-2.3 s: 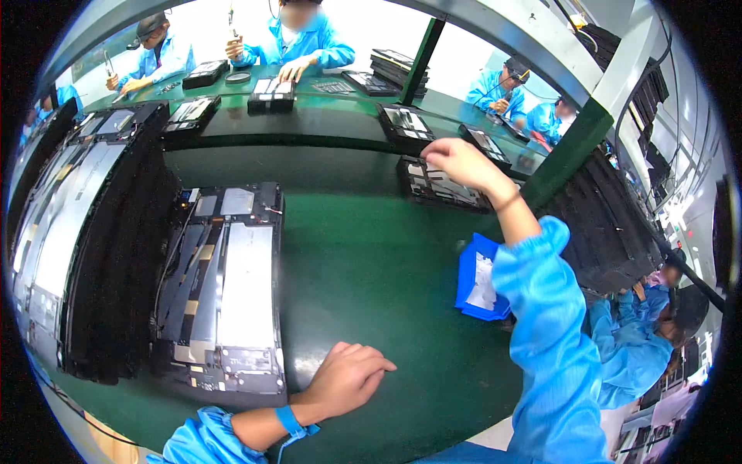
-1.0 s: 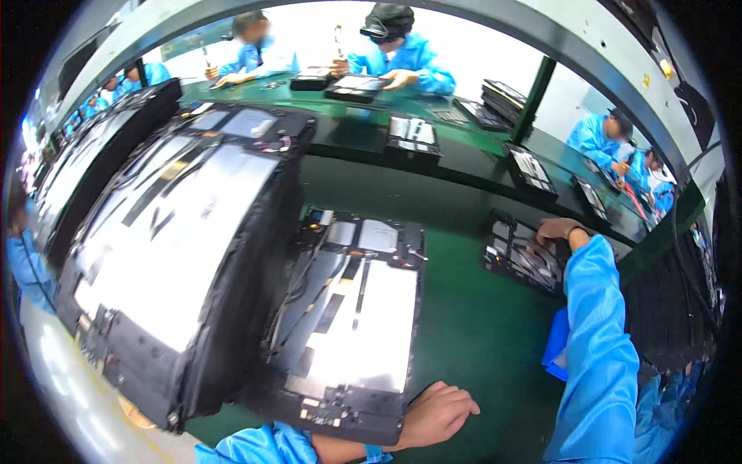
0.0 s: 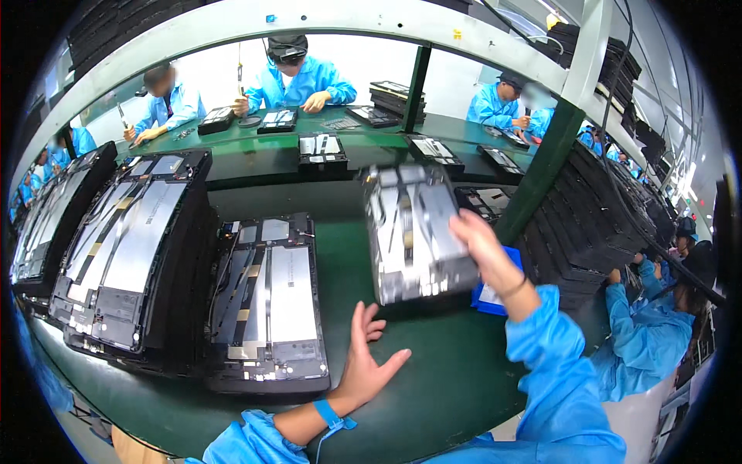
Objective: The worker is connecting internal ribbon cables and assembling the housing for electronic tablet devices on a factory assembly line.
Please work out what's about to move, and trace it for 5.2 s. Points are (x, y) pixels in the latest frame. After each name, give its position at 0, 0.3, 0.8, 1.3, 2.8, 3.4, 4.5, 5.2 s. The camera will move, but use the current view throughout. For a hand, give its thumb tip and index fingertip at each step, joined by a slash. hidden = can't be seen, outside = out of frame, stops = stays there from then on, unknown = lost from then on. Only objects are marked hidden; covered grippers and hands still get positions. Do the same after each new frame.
open tablet chassis with silver battery: (417, 234) (412, 308) (415, 323) stops
left hand: (405, 352)/(360, 304) (406, 375)/(363, 325) (398, 374)/(374, 332) (405, 349)/(395, 320) (414, 388)/(429, 386) (405, 385)/(423, 384) (409, 326)/(403, 321) (403, 332)/(398, 326)
right hand: (449, 218)/(454, 213) (442, 306)/(441, 290) (443, 334)/(449, 296) (438, 343)/(428, 325) (419, 374)/(420, 367) (420, 373)/(416, 364) (469, 323)/(463, 305) (432, 397)/(418, 380)

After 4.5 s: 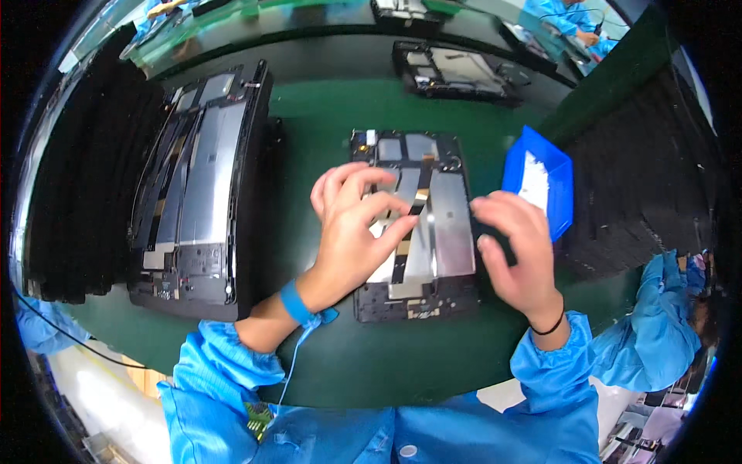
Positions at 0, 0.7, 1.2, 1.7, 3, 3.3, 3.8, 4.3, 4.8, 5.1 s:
open tablet chassis with silver battery: (414, 226) (414, 226) (414, 226) (406, 228) (396, 243) (398, 248) (409, 269) (412, 285) stops
open tablet chassis with silver battery: (454, 72) (454, 72) (454, 72) (454, 72) (391, 92) (397, 70) (402, 138) (400, 144) stops
left hand: (407, 224)/(399, 217) (399, 230)/(392, 221) (396, 232)/(389, 222) (386, 228)/(371, 183) (394, 279)/(406, 253) (390, 269)/(394, 239) (400, 299)/(409, 266) (403, 297)/(402, 286) (420, 322)/(418, 304) (417, 331)/(408, 307)
right hand: (488, 241)/(484, 214) (417, 329)/(404, 303) (408, 322)/(401, 288) (447, 229)/(464, 178) (397, 67)/(414, 64) (411, 42)/(412, 34) (401, 107)/(394, 108) (412, 108)/(403, 89) (477, 269)/(472, 263) (465, 306)/(465, 299)

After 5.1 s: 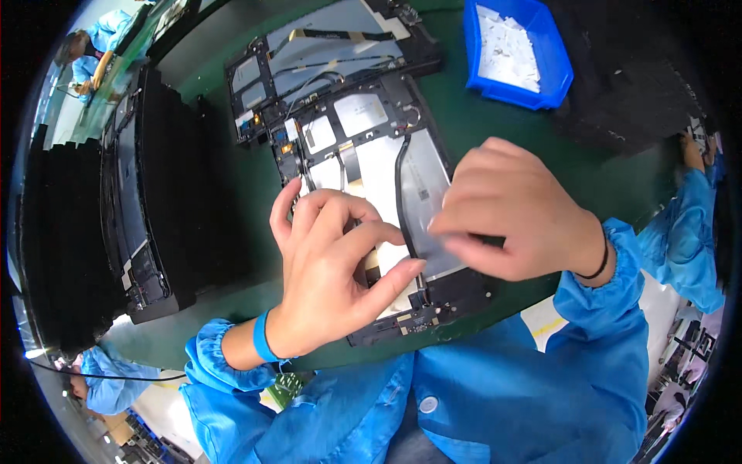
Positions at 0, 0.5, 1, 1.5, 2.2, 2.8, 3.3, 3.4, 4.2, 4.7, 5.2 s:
left hand: (408, 273)/(389, 245) (396, 308)/(409, 313) (420, 323)/(432, 308) (405, 333)/(412, 332) (402, 318)/(410, 328) (401, 308)/(407, 310) (396, 299)/(397, 322) (397, 306)/(398, 328) (411, 239)/(397, 239) (410, 239)/(395, 240) (411, 243)/(384, 245)
right hand: (458, 228)/(453, 220) (445, 264)/(442, 256) (168, 252)/(157, 227) (398, 231)/(373, 222) (437, 306)/(431, 291) (438, 312)/(427, 288) (439, 295)/(443, 290) (431, 281)/(445, 279) (458, 301)/(450, 291) (446, 300)/(438, 293) (446, 303)/(442, 296)

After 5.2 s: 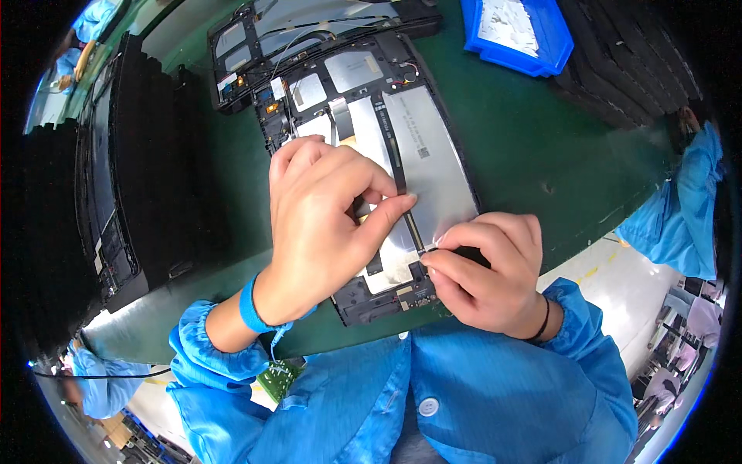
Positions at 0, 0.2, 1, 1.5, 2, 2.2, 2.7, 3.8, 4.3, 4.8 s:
open tablet chassis with silver battery: (373, 176) (373, 176) (373, 176) (373, 176) (384, 168) (373, 173) (105, 178) (101, 167) stops
open tablet chassis with silver battery: hidden hidden hidden hidden outside outside outside outside outside (324, 27)
left hand: (399, 203)/(369, 205) (399, 203)/(369, 205) (400, 202)/(380, 203) (402, 214)/(376, 111) (344, 187)/(271, 134) (320, 211)/(265, 135) (363, 182)/(356, 149) (361, 240)/(376, 240) (380, 223)/(396, 217) (377, 206)/(388, 186)
right hand: (439, 270)/(435, 260) (437, 268)/(433, 259) (436, 278)/(432, 258) (561, 215)/(581, 124) (466, 177)/(471, 118) (490, 181)/(489, 112) (110, 97)/(149, 36) outside outside outside

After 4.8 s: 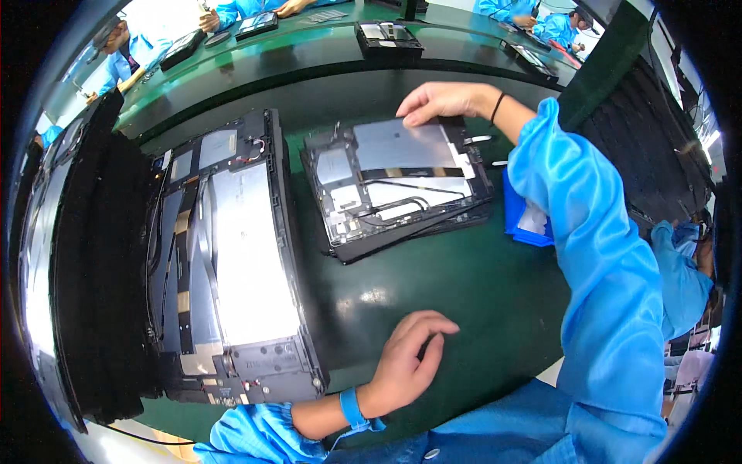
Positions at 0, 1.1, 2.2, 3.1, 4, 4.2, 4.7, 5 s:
open tablet chassis with silver battery: (406, 230) (433, 294) hidden hidden hidden hidden hidden hidden
open tablet chassis with silver battery: (397, 180) (413, 222) (427, 275) stops
left hand: (439, 339)/(451, 326) (402, 257)/(353, 234) (420, 309)/(416, 288) (434, 346)/(444, 348) (433, 313)/(437, 309) (426, 321)/(432, 321) (438, 360)/(454, 361) (439, 364)/(456, 363)
right hand: (407, 123)/(399, 122) (450, 207)/(460, 194) (508, 240)/(506, 213) (472, 320)/(460, 287) (542, 185)/(546, 179) (509, 236)/(506, 224) (432, 303)/(433, 295) (440, 293)/(444, 289)

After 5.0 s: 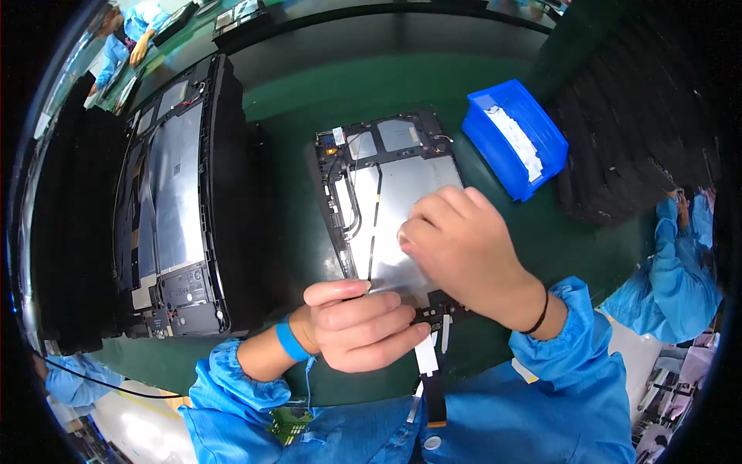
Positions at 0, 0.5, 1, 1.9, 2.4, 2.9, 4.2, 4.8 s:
left hand: (404, 327)/(422, 327) (396, 324)/(414, 330) (352, 300)/(357, 303) (347, 231)/(336, 232) (360, 241)/(349, 237) (388, 246)/(376, 233) (416, 315)/(440, 314) (406, 355)/(424, 354)
right hand: (415, 244)/(419, 238) (420, 252)/(422, 244) (466, 178)/(471, 174) (455, 206)/(458, 194) (444, 269)/(440, 253) (446, 380)/(448, 321) (438, 300)/(432, 290) (463, 254)/(460, 247)

